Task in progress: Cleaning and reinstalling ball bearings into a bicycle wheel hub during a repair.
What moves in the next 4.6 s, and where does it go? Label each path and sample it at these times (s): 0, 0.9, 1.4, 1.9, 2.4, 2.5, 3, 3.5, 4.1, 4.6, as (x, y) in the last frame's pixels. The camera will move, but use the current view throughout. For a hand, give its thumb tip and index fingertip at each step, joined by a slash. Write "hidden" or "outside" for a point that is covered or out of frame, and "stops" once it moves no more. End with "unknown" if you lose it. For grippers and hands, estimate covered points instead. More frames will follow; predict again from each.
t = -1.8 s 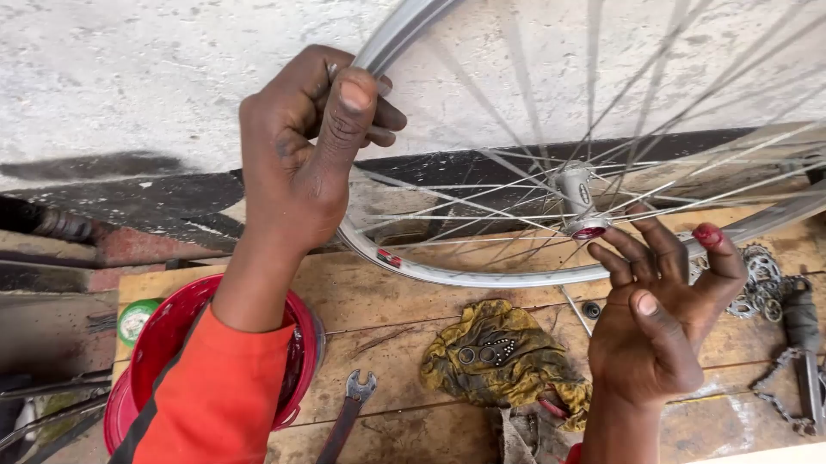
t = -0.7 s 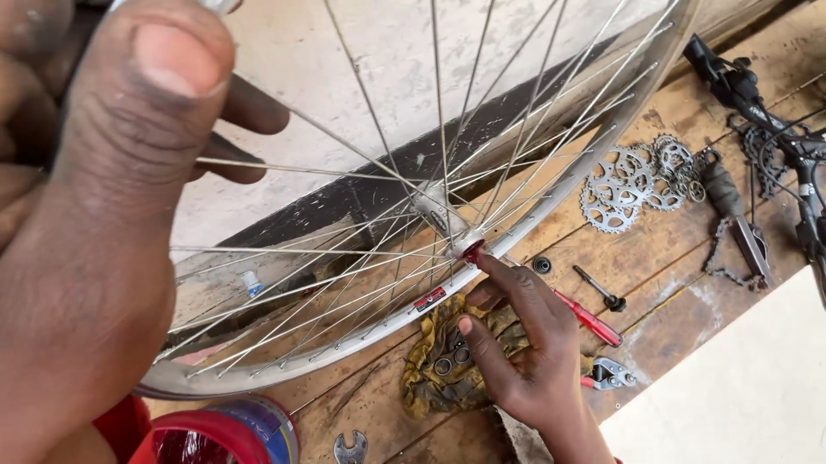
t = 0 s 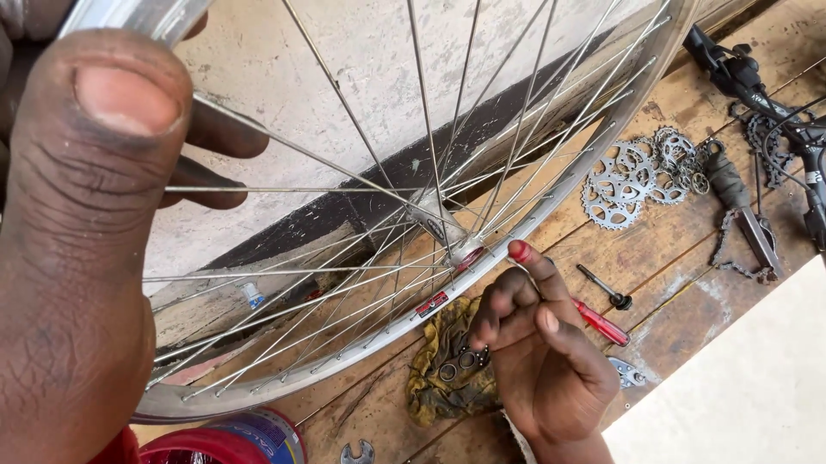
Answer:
silver bicycle wheel: (435, 215) (454, 202) (453, 208) (445, 205) (460, 199) (448, 197) (430, 223) stops
left hand: (288, 155)/(287, 146) (296, 134)/(295, 126) (290, 140)/(290, 135) (265, 37)/(268, 48) (89, 108)/(141, 100) (12, 131)/(142, 196) outside/(36, 350) outside outside outside
right hand: (544, 319)/(511, 252) (507, 293)/(583, 193) (452, 329)/(491, 260) (429, 361)/(455, 248) (636, 338)/(526, 258) (613, 377)/(516, 287) (489, 406)/(480, 300) outside/(494, 375) (417, 414)/(484, 317) (433, 394)/(439, 323)

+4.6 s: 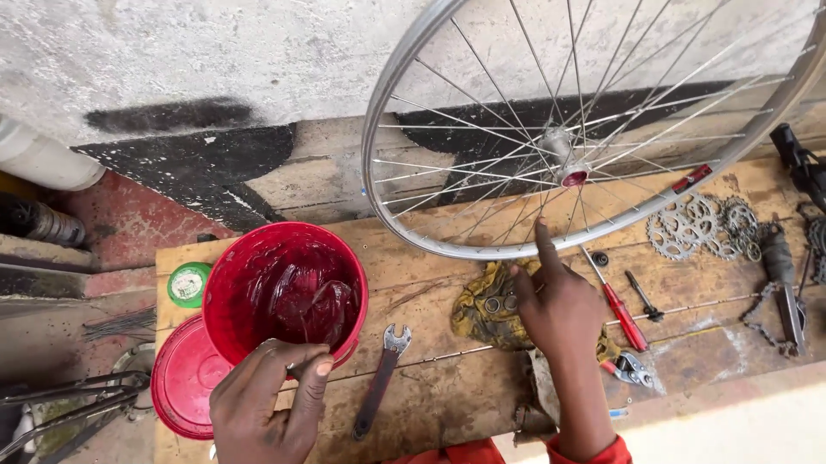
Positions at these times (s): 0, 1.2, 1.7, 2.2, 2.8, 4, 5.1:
grey-brown rag: (539, 393) (547, 372) (534, 355) (493, 344) (451, 342) (459, 346) (449, 332)
left hand: (324, 358)/(322, 350) (557, 383)/(530, 397) (547, 408)/(534, 362) (420, 352)/(409, 378) (432, 377)/(441, 359) (493, 369)/(502, 343) (462, 335)/(471, 329)
right hand: (515, 266)/(537, 222) (631, 378)/(611, 348) (607, 369)/(596, 327) (575, 362)/(573, 337) (532, 376)/(533, 321) (574, 402)/(486, 382) (485, 435)/(466, 361)

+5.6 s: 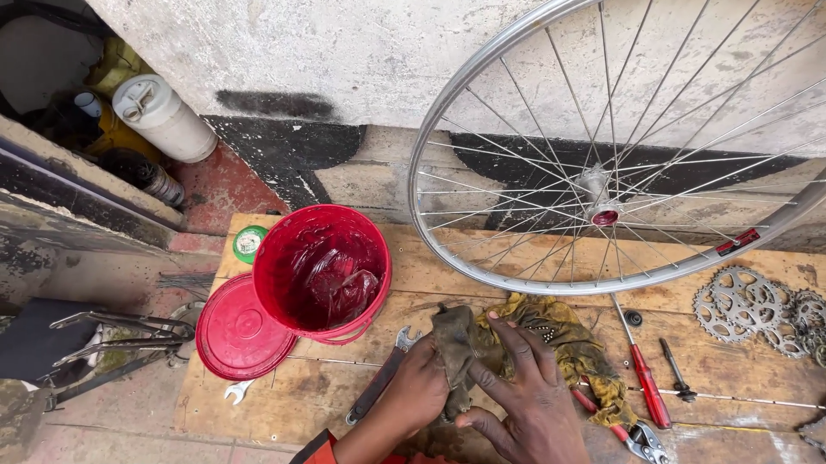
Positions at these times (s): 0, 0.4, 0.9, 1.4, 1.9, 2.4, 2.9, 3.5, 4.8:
grey-brown rag: (461, 353) hidden (442, 325) (415, 336) hidden (434, 322) (483, 339) (499, 374) (571, 448)
stained yellow cloth: (555, 339) (555, 339) (555, 339) (555, 339) (555, 339) (555, 339) (555, 339) (555, 339) (545, 354)
left hand: (470, 371)/(481, 349) (463, 337)/(477, 328) (451, 321)/(462, 320) (450, 317)/(466, 324) (429, 323)/(441, 307) (443, 313)/(451, 303) (448, 336)/(448, 336) (434, 386)/(425, 387) (460, 358)/(453, 353)
right hand: (454, 421)/(468, 366) (534, 405)/(530, 322) (409, 448)/(452, 341) (533, 377)/(500, 312) (556, 379)/(461, 319) (475, 379)/(472, 343) (538, 376)/(551, 417) (537, 412)/(537, 405) (535, 407)/(534, 408)

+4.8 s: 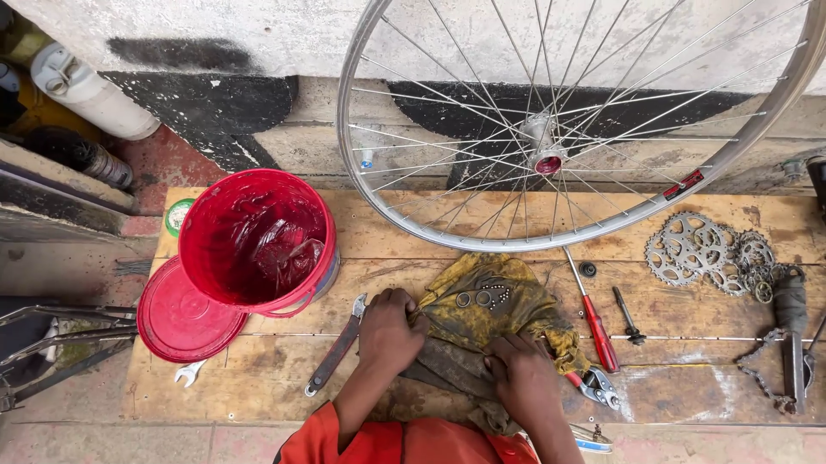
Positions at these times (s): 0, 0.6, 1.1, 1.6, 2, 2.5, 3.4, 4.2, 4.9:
stained yellow cloth: (490, 307) (481, 315) (471, 321) stops
left hand: (418, 319)/(410, 314) (410, 318)/(403, 311) (395, 341)/(389, 314) (458, 366)/(452, 314) stops
right hand: (493, 360)/(492, 361) (481, 371)/(484, 372) (488, 355)/(487, 354) (481, 335)/(490, 319) (492, 337)/(489, 325) (493, 334)/(492, 322) (499, 346)/(498, 339) (508, 346)/(508, 341) (493, 338)/(497, 339)

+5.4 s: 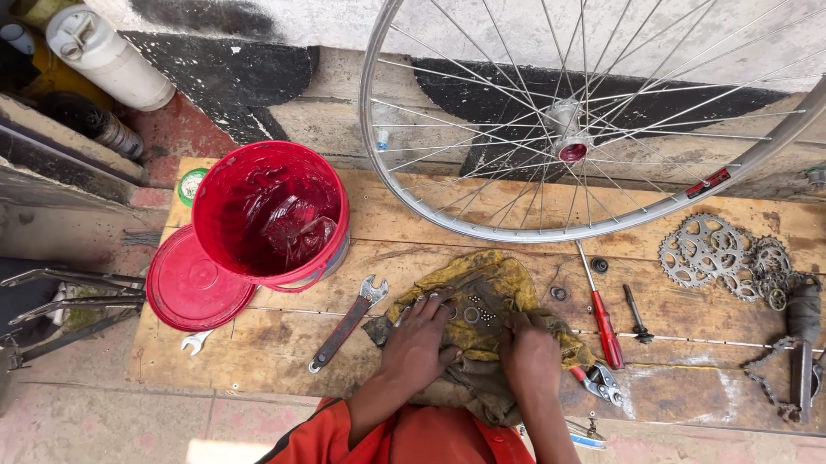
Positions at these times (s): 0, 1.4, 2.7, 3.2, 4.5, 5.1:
small steel ball bearings: (484, 312) (484, 312) (484, 312) (437, 342) (443, 339) (449, 340)
left hand: (457, 350)/(455, 302) (461, 333)/(462, 303) (444, 313)/(459, 328) (441, 313)/(459, 328) (445, 313)/(467, 324) (454, 313)/(477, 327)
right hand: (509, 332)/(511, 330) (526, 325)/(527, 316) (494, 322)/(490, 311) (497, 325)/(496, 317) (512, 328)/(521, 332) (506, 335)/(509, 339)

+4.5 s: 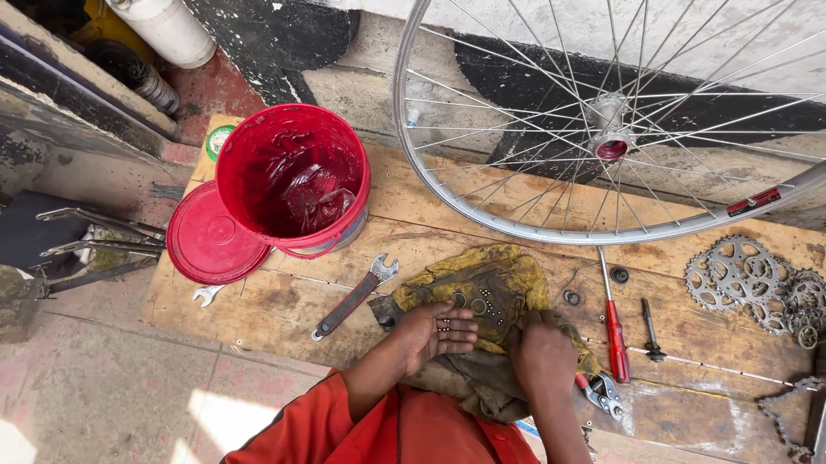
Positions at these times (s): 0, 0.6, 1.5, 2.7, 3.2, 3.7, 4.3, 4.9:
right hand: (517, 327)/(527, 333) (510, 333)/(513, 337) (501, 328)/(508, 315) (502, 320)/(499, 314) (492, 324)/(497, 319) (474, 329)/(466, 318) (489, 311)/(480, 293) (489, 308)/(484, 303)

